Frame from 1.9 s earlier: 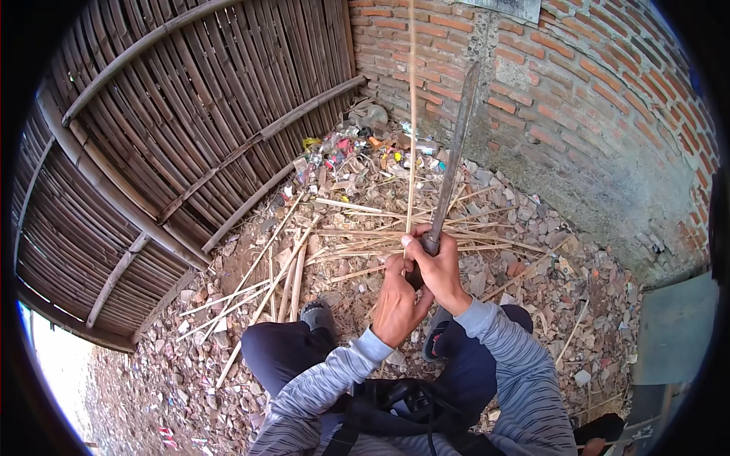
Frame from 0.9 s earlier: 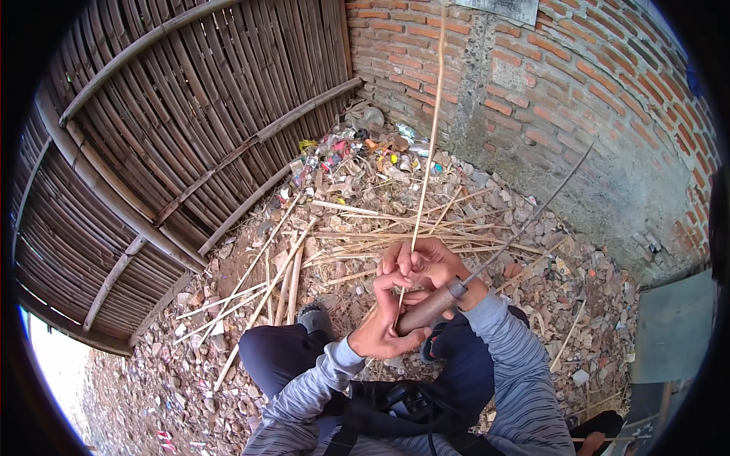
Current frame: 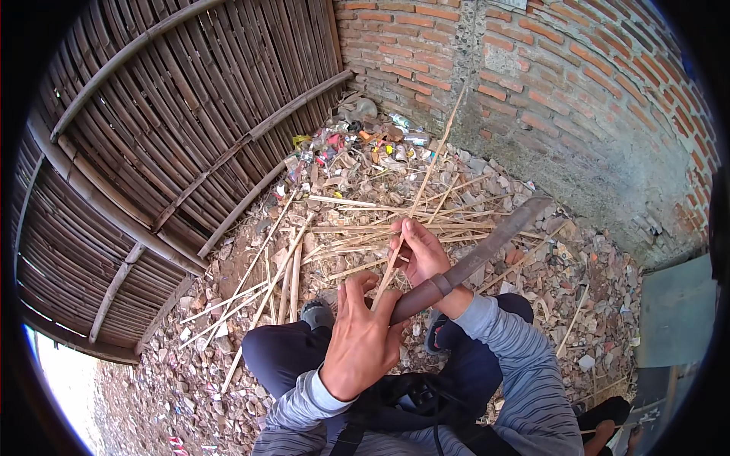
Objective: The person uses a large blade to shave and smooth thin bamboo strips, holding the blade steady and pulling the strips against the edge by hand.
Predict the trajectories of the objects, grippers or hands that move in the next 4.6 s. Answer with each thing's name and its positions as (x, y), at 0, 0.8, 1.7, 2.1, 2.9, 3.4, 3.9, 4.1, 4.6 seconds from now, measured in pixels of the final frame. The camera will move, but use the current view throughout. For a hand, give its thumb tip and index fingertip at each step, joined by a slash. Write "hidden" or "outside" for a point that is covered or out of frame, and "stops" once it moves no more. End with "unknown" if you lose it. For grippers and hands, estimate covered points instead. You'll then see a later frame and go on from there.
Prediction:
machete with wooden handle: (470, 263) (499, 233) (410, 182) (328, 177) (411, 184) (400, 169) (427, 183) (439, 190) (443, 189)
thin bamboo strip: (420, 194) (458, 171) (524, 237) (463, 227) (486, 226) (496, 251) (486, 251) (485, 227) (535, 154)
left hand: (399, 321)/(398, 291) (432, 312)/(411, 294) (335, 316)/(363, 317) (315, 317)/(351, 332) (329, 326)/(359, 339) (379, 299)/(378, 280) (360, 311)/(387, 282) (364, 303)/(394, 277) (396, 287)/(387, 284)
right hand: (410, 222)/(392, 227) (444, 194)/(424, 194) (576, 225)/(556, 202) (496, 219)/(473, 201) (543, 203)/(513, 187) (529, 246)/(513, 218) (479, 264)/(478, 227) (477, 243)/(469, 215) (511, 171)/(493, 159)

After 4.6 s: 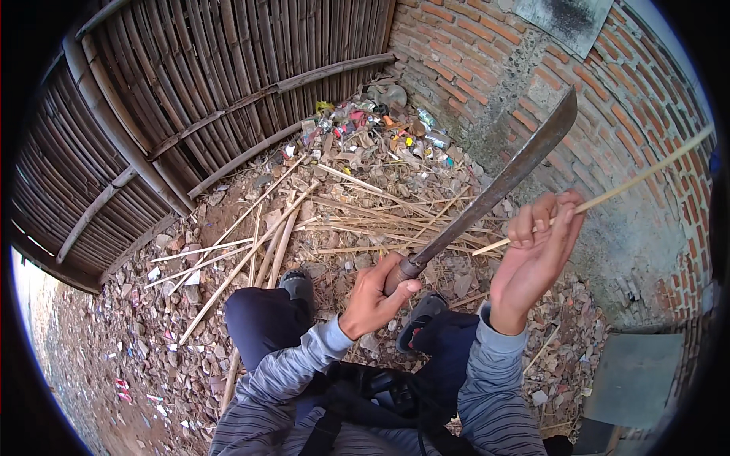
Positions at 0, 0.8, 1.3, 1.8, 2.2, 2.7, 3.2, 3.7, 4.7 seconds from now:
machete with wooden handle: (488, 201) (478, 183) (505, 187) (515, 188) (522, 182) (521, 171) (511, 190) (528, 220) (461, 189)
thin bamboo strip: (595, 202) (525, 144) (556, 163) (563, 164) (570, 166) (564, 151) (612, 242) (567, 307) (559, 298)
left hand: (418, 282)/(406, 276) (420, 287)/(421, 288) (418, 294)/(422, 295) (426, 295)/(422, 293) (419, 297)/(416, 308) (429, 291)/(425, 295) (422, 305)/(408, 298) (425, 318)/(412, 289) (397, 279)/(412, 288)
right hand: (573, 208)/(558, 192) (443, 169)/(454, 184) (483, 190)/(472, 198) (499, 175)/(486, 191) (509, 175)/(488, 193) (522, 160)/(494, 180) (617, 247)/(596, 225) (555, 326)/(560, 332) (519, 319)/(511, 316)

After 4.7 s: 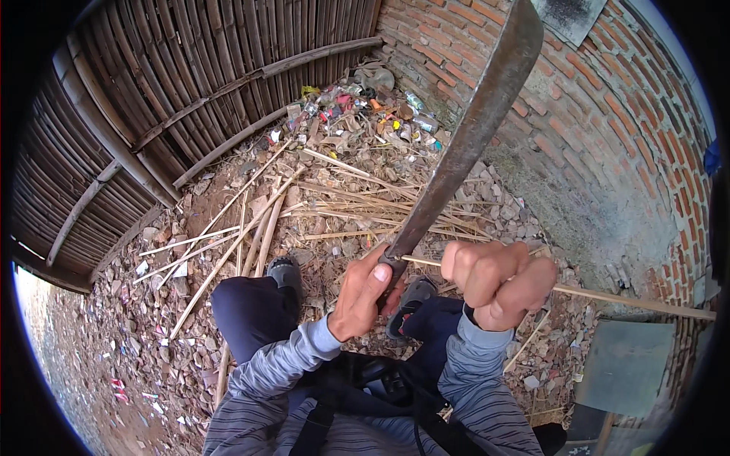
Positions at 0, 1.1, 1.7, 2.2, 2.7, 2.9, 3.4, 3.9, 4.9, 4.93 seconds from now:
machete with wooden handle: (453, 171) (488, 197) (506, 220) (508, 275) (494, 227) (437, 176) (380, 165) (380, 164) (375, 174) (377, 174)
thin bamboo strip: (561, 288) (562, 302) (549, 316) (542, 360) (541, 277) (571, 243) (502, 160) (488, 155) (439, 142) (442, 142)
left hand: (386, 266)/(402, 275) (406, 275)/(372, 249) (383, 272)/(367, 247) (383, 267)/(366, 249) (387, 265)/(373, 246) (408, 254)/(382, 244) (400, 263)/(372, 246) (399, 264)/(376, 251) (387, 248)/(373, 240) (388, 249)/(374, 241)
right hand: (520, 311)/(510, 307) (538, 308)/(484, 290) (496, 333)/(465, 301) (465, 359)/(469, 326) (484, 282)/(475, 246) (557, 242)/(530, 204) (452, 203)/(436, 202) (439, 211)/(428, 209) (369, 248)/(381, 238) (366, 250)/(381, 241)

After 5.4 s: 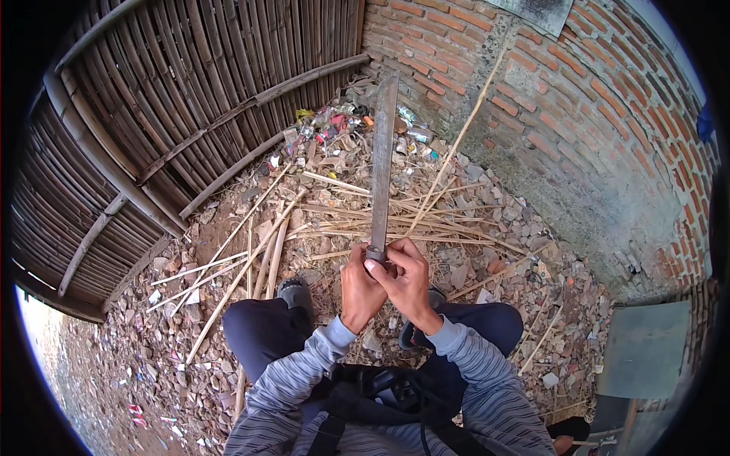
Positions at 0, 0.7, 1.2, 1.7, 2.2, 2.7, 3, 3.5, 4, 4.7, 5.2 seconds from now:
machete with wooden handle: (381, 188) (478, 165) (428, 201) (409, 216) (394, 228) (368, 234) (352, 239) (350, 238) (349, 242) (328, 254) (331, 255)
thin bamboo strip: (452, 154) (342, 250) (318, 245) (364, 282) (370, 291) (375, 300) stops
left hand: (395, 266)/(375, 253) (349, 254)/(344, 237) (330, 241)/(324, 233) (356, 276)/(365, 261) (357, 290)/(378, 277) (361, 293)/(376, 283) (365, 292)/(376, 283) (366, 292)/(375, 283) (364, 289)/(375, 284) (374, 293)/(381, 283) (380, 293)/(383, 286)
right hand: (370, 265)/(380, 257) (462, 203)/(454, 196) (422, 274)/(428, 261) (437, 346)/(439, 319) (441, 374)/(443, 338) (436, 380)/(440, 344) (434, 380)/(438, 343) (434, 377)/(439, 341) (435, 377)/(440, 339) (434, 375)/(441, 334) (439, 372)/(447, 330)

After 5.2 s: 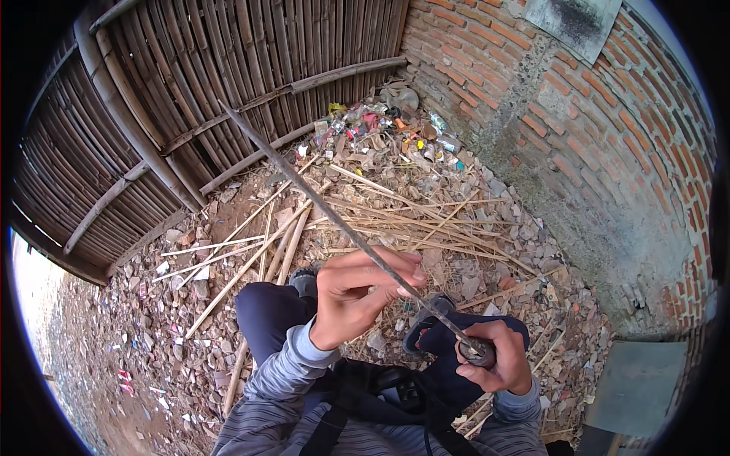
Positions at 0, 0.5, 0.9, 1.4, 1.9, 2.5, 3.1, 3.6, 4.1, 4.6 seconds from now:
machete with wooden handle: (363, 246) (550, 205) (504, 225) (510, 225) (521, 211) (657, 188) (663, 187) (416, 211) (398, 216) (490, 203)
thin bamboo strip: (405, 292) (520, 227) (482, 238) (471, 256) (473, 252) (535, 267) (528, 205) (449, 234) (434, 240) (430, 246)
left hand: (412, 287)/(416, 281) (508, 247)/(508, 194) (474, 247)/(464, 207) (460, 273)/(479, 275) (462, 270)/(469, 273) (532, 274)/(532, 254) (503, 211)/(497, 211) (432, 254)/(430, 258) (416, 260)/(414, 274) (409, 271)/(406, 285)
right hand: (451, 373)/(464, 332) (553, 358)/(543, 318) (535, 340)/(537, 277) (544, 353)/(546, 278) (524, 355)/(533, 291) (589, 244)/(605, 211) (625, 226)/(611, 204) (447, 271)/(464, 261) (434, 266)/(440, 262) (493, 233)/(486, 249)

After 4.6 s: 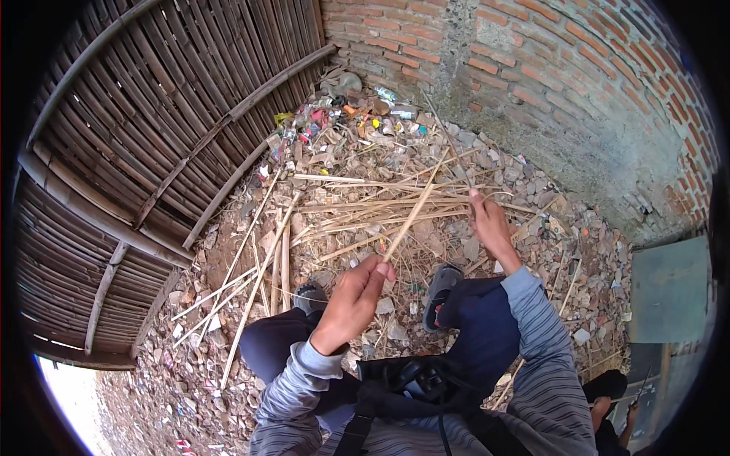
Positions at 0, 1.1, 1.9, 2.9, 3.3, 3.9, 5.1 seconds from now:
machete with wooden handle: (459, 162) (477, 137) (366, 277) (435, 172) (473, 153) (510, 172) (356, 279)
thin bamboo strip: (401, 234) (418, 246) (428, 245) (414, 271) (410, 271) (427, 302) (414, 272)
left hand: (386, 267)/(390, 282) (392, 285)/(404, 292) (394, 306)/(410, 318) (388, 319)/(388, 317) (386, 311)/(398, 325) (398, 345)/(403, 348) (407, 311)/(409, 319)
right hand: (471, 192)/(470, 210) (445, 216)/(444, 218) (429, 307)/(457, 275) (460, 222)/(470, 225) (460, 232)/(452, 234) (463, 273)/(450, 265) (419, 318)/(434, 288)

